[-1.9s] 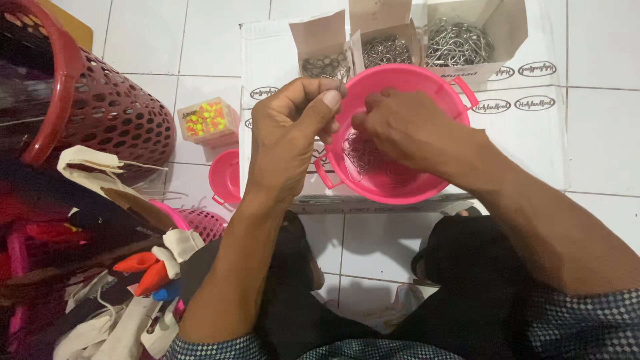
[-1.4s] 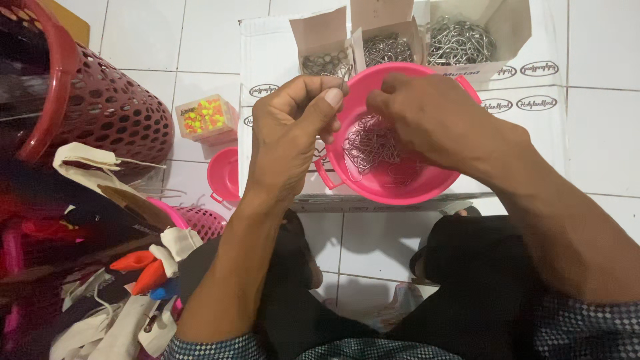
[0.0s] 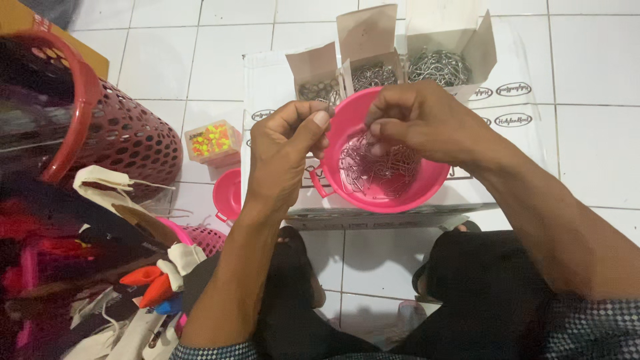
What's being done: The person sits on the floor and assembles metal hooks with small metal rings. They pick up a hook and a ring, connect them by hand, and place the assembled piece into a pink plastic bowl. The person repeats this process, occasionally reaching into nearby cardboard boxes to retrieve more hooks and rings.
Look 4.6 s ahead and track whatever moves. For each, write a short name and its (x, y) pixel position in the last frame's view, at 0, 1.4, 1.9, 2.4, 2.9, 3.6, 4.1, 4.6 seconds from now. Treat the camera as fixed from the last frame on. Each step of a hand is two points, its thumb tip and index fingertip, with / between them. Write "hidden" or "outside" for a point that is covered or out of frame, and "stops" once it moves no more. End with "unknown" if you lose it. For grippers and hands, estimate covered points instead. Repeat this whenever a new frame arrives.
small silver fishing hook: (332, 103) (371, 115) (361, 105) (365, 103) (361, 107) (355, 102) (350, 102) (347, 103)
large silver fishing hook: hidden (381, 123) (373, 128) (384, 103) (367, 115) outside hidden hidden
left hand: (324, 117)/(328, 110) (357, 126)/(360, 135) (351, 118)/(357, 118) (349, 119)/(356, 116) (355, 123)/(359, 120) (349, 119)/(352, 116) (344, 118)/(349, 120) (340, 116)/(347, 115)
right hand: (372, 131)/(363, 126) (384, 129)/(383, 121) (383, 129)/(383, 136) (376, 123)/(376, 137) (366, 119)/(374, 132) (490, 31)/(502, 37) (488, 59)/(484, 70) (373, 143)/(372, 148)

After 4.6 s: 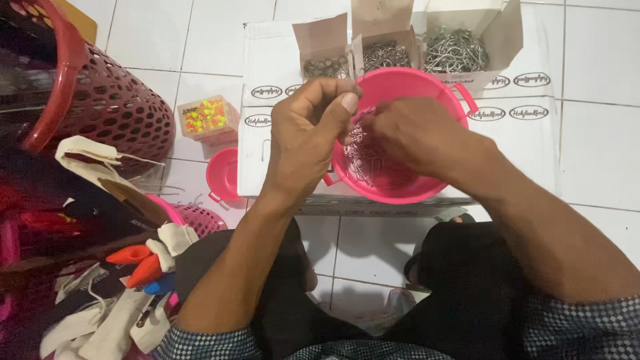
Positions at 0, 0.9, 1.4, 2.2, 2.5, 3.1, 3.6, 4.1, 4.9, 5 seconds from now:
small silver fishing hook: (360, 83) (377, 85) (381, 88) (376, 85) (376, 85) (388, 91) (392, 106) (392, 97) (386, 91) (385, 91)
large silver fishing hook: hidden (385, 104) (389, 95) (388, 101) (385, 109) (408, 101) (401, 106) (389, 109) (404, 85) (444, 53)
left hand: (352, 97)/(359, 97) (364, 105)/(370, 109) (366, 108)/(376, 106) (361, 104)/(367, 106) (361, 102)/(367, 101) (370, 107)/(380, 105) (379, 116)/(387, 117) (376, 111)/(381, 114) (373, 109)/(380, 112) (369, 107)/(374, 111)
right hand: (380, 130)/(378, 134) (397, 111)/(382, 104) (397, 84)/(390, 81) (386, 126)/(386, 70) (394, 113)/(403, 69) (410, 113)/(412, 77) (408, 114)/(403, 103) (389, 126)/(381, 128) (409, 93)/(406, 109) (448, 57)/(441, 72)

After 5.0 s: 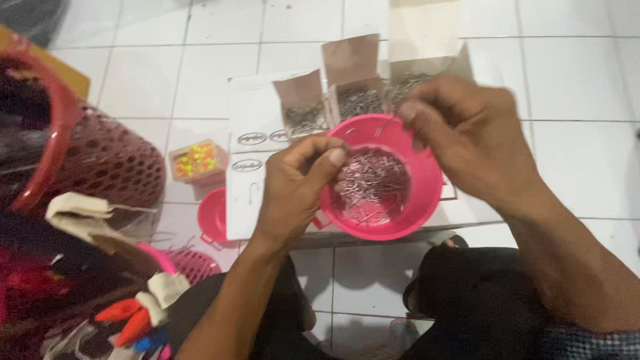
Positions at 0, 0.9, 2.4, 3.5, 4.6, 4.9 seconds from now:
small silver fishing hook: (353, 138) (342, 128) (345, 134) (345, 132) (340, 127) (341, 128)
right hand: (403, 107)/(399, 120) (394, 181)/(382, 182) (363, 132)/(357, 131) (466, 90)/(460, 93) (369, 174)/(360, 162) (382, 168)/(343, 155)

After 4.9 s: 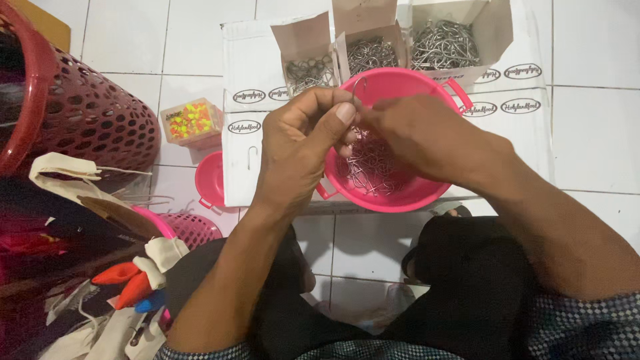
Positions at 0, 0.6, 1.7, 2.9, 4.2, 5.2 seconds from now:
large silver fishing hook: hidden hidden hidden (389, 104) outside hidden
right hand: (397, 135)/(354, 119) (391, 142)/(386, 138) (387, 127)/(383, 130) (399, 103)/(400, 107) (508, 5)/(511, 12) (385, 145)/(365, 138)

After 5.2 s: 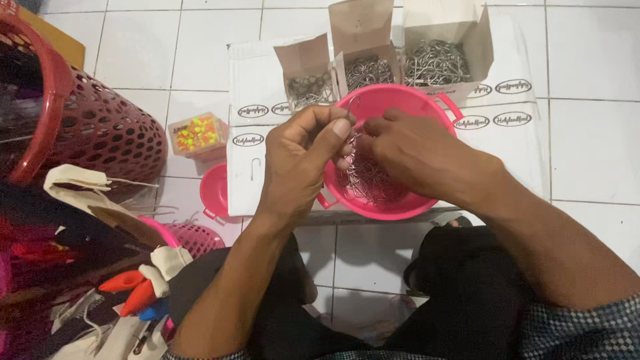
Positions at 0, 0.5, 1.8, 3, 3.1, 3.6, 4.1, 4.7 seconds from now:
right hand: (381, 157)/(363, 150) (383, 141)/(376, 138) (395, 142)/(387, 141) (364, 119)/(363, 127) (363, 118)/(364, 126) (456, 44)/(471, 59) (434, 39)/(444, 57) (378, 158)/(369, 154)

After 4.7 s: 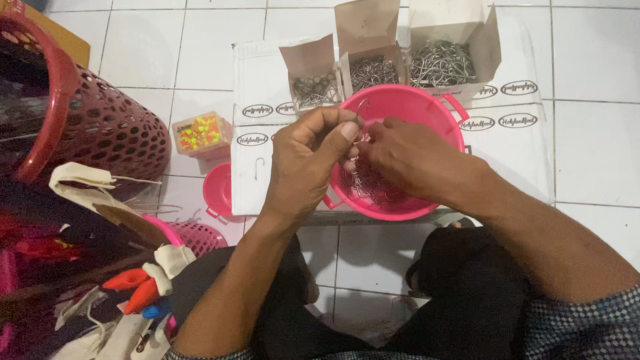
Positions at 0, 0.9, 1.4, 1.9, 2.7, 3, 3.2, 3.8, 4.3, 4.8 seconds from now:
large silver fishing hook: hidden hidden (381, 132) (364, 127) (353, 146) (358, 148) (358, 146) hidden hidden hidden
right hand: (382, 158)/(374, 155) (387, 150)/(387, 155) (406, 123)/(393, 119) (396, 128)/(392, 137) (359, 136)/(359, 137) (360, 129)/(362, 132) (361, 129)/(365, 133) (391, 95)/(384, 102) (410, 50)/(410, 65) (410, 45)/(406, 48)

